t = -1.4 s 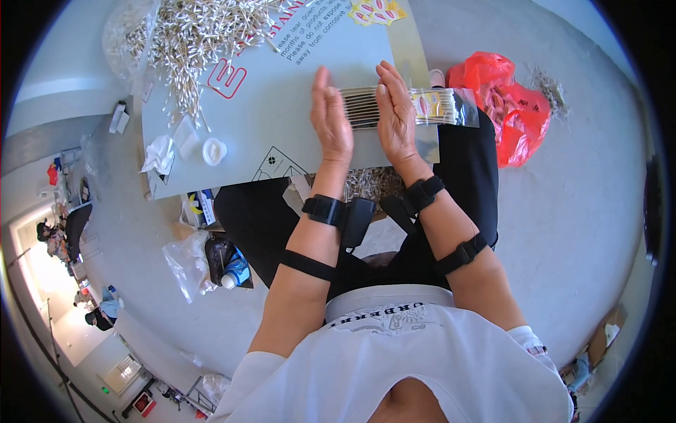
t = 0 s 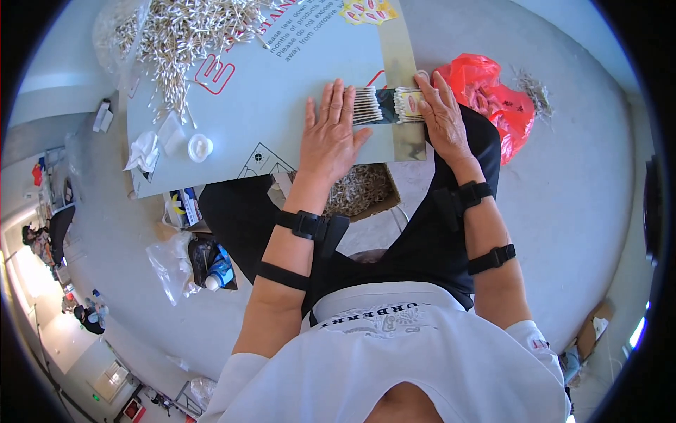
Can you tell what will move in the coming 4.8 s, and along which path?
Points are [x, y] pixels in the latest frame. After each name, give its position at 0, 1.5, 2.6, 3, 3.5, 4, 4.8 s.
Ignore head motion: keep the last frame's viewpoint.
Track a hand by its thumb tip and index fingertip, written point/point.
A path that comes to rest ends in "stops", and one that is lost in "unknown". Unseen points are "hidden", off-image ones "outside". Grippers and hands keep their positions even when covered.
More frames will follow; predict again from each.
bundle of cotton swabs: [359, 106] [407, 105] [426, 104] [426, 102] [431, 102] [434, 104] [438, 103]
clear zip bag with yellow label: [414, 104] [418, 103] [435, 103] [434, 103] [440, 102] stops
left hand: [369, 129]/[350, 87] [378, 91]/[366, 71] [383, 93]/[381, 79] [385, 107]/[388, 102] [365, 84]/[381, 88] [377, 93]/[384, 95] [380, 85]/[389, 88]
right hand: [420, 102]/[421, 77] [437, 83]/[419, 96] [405, 106]/[416, 95] [410, 106]/[416, 97] [416, 98]/[422, 91] [408, 102]/[420, 93] [425, 95]/[426, 91]

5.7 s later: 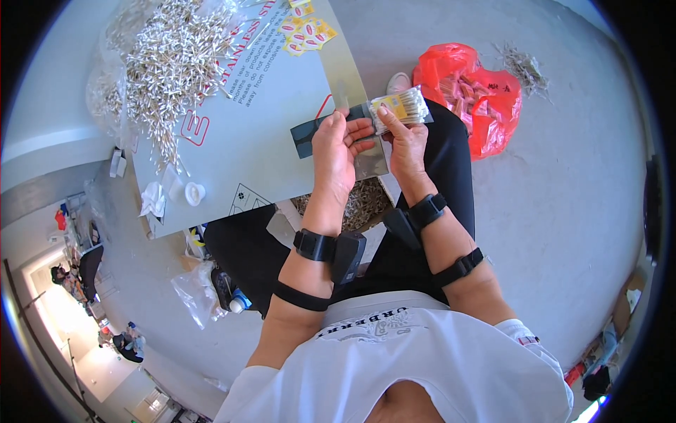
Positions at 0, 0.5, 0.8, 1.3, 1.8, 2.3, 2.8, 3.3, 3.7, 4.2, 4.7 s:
bundle of cotton swabs: [399, 109] [402, 105] [433, 98] [363, 158] [339, 153] [341, 147] [335, 152] [332, 159] [328, 158] [322, 156] [320, 164]
clear zip bag with yellow label: [400, 109] [403, 105] [434, 98] [363, 158] [339, 153] [341, 147] [335, 152] [332, 158] [327, 157] [321, 152] [320, 162]
left hand: [337, 110]/[349, 109] [345, 110]/[357, 106] [357, 122]/[349, 103] [344, 169]/[345, 163] [329, 159]/[326, 156] [336, 153]/[332, 151] [324, 152]/[320, 152] [323, 169]/[329, 151] [322, 165]/[322, 155] [311, 155]/[305, 156] [311, 169]/[304, 171]
right hand: [382, 109]/[385, 103] [382, 109]/[382, 106] [428, 91]/[427, 92] [357, 135]/[358, 148] [361, 156]/[346, 146] [356, 150]/[357, 146] [351, 156]/[356, 152] [348, 154]/[348, 151] [343, 156]/[346, 154] [331, 148]/[338, 146] [334, 159]/[337, 158]

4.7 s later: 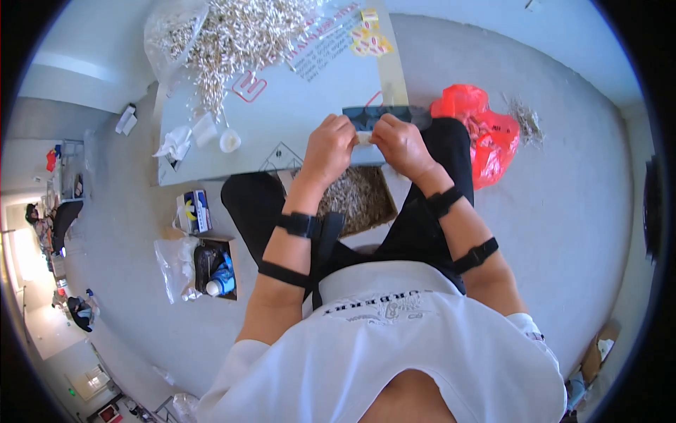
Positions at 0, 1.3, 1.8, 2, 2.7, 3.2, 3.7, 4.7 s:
bundle of cotton swabs: [363, 139] [362, 140] [366, 154] [365, 153] [362, 153] [364, 150] [361, 149] [361, 143]
clear zip bag with yellow label: [363, 137] [362, 139] [366, 151] [365, 151] [362, 151] [364, 148] [361, 147] [361, 141]

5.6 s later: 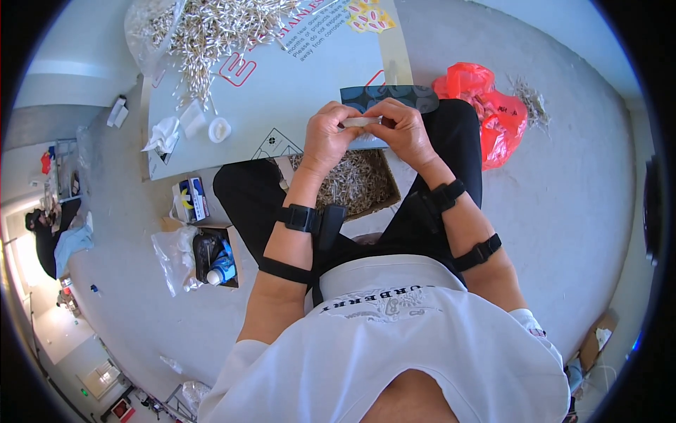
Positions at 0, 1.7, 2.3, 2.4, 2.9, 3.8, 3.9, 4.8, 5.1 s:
bundle of cotton swabs: [361, 127] [365, 136] [359, 134] [359, 135] [368, 133] [377, 163] [382, 176] [401, 188] [388, 183]
clear zip bag with yellow label: [361, 125] [365, 135] [359, 133] [359, 134] [368, 132] [377, 163] [382, 176] [401, 188] [388, 183]
left hand: [363, 131]/[358, 118] [352, 128]/[354, 123] [348, 128]/[346, 123] [352, 128]/[349, 124] [349, 132]/[346, 127] [397, 198]/[378, 145] [399, 204]/[386, 169] [408, 229]/[400, 188] [404, 219]/[390, 180]
right hand: [370, 127]/[368, 118] [373, 124]/[378, 123] [368, 124]/[372, 122] [364, 126]/[368, 123] [391, 123]/[393, 121] [380, 182]/[376, 157] [386, 191]/[382, 165] [388, 189]/[384, 159] [381, 190]/[375, 161]

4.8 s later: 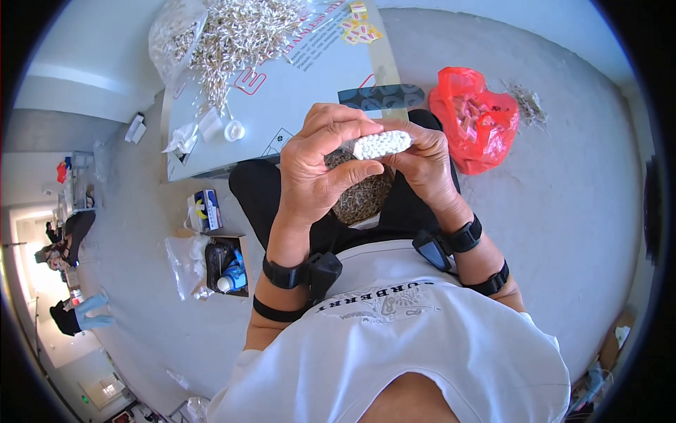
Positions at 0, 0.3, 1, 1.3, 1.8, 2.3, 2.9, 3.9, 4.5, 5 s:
bundle of cotton swabs: [381, 145] [370, 141] [354, 131] [357, 123] [366, 138] [362, 134] [373, 119] [386, 122] [380, 133] [379, 132]
clear zip bag with yellow label: [381, 145] [370, 141] [354, 131] [362, 123] [368, 136] [363, 134] [373, 119] [386, 122] [380, 133] [379, 131]
left hand: [388, 171]/[376, 136] [384, 163]/[368, 131] [384, 147]/[374, 125] [346, 131]/[336, 110] [380, 156]/[367, 126] [375, 145]/[366, 129] [376, 121]/[374, 114] [384, 129]/[380, 121] [378, 140]/[371, 131] [380, 142]/[373, 126]
right hand: [375, 155]/[367, 127] [368, 154]/[360, 128] [366, 152]/[359, 126] [379, 136]/[382, 118] [373, 151]/[378, 129] [375, 147]/[382, 129] [385, 113]/[380, 111] [392, 125]/[385, 117] [387, 136]/[392, 132] [381, 141]/[379, 129]

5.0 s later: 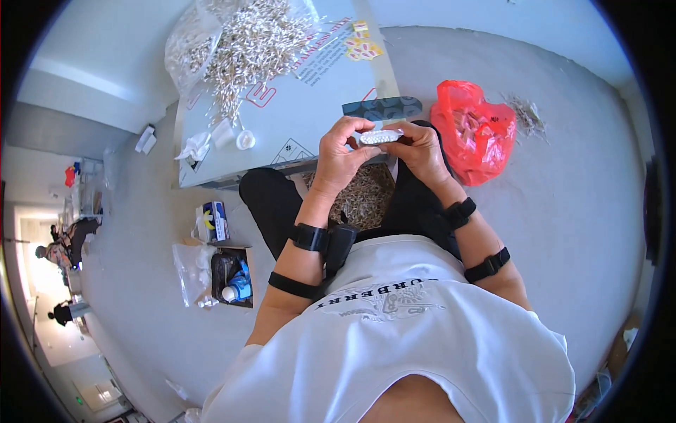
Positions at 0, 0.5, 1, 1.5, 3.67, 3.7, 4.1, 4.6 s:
bundle of cotton swabs: [379, 137] [384, 135] [431, 134] [437, 121] [435, 134] [435, 134] [434, 134] [428, 142]
clear zip bag with yellow label: [379, 136] [384, 134] [434, 132] [435, 120] [435, 134] [435, 134] [434, 134] [428, 142]
left hand: [380, 146]/[373, 132] [390, 143]/[385, 123] [368, 178]/[367, 174] [368, 180]/[367, 177] [365, 187]/[365, 184] [365, 187]/[365, 184] [367, 175]/[364, 177] [425, 123]/[423, 123]
right hand: [382, 146]/[379, 135] [388, 145]/[387, 134] [434, 135]/[440, 138] [434, 127]/[439, 113] [445, 134]/[433, 133] [444, 135]/[433, 134] [444, 135]/[431, 134] [426, 140]/[415, 137]

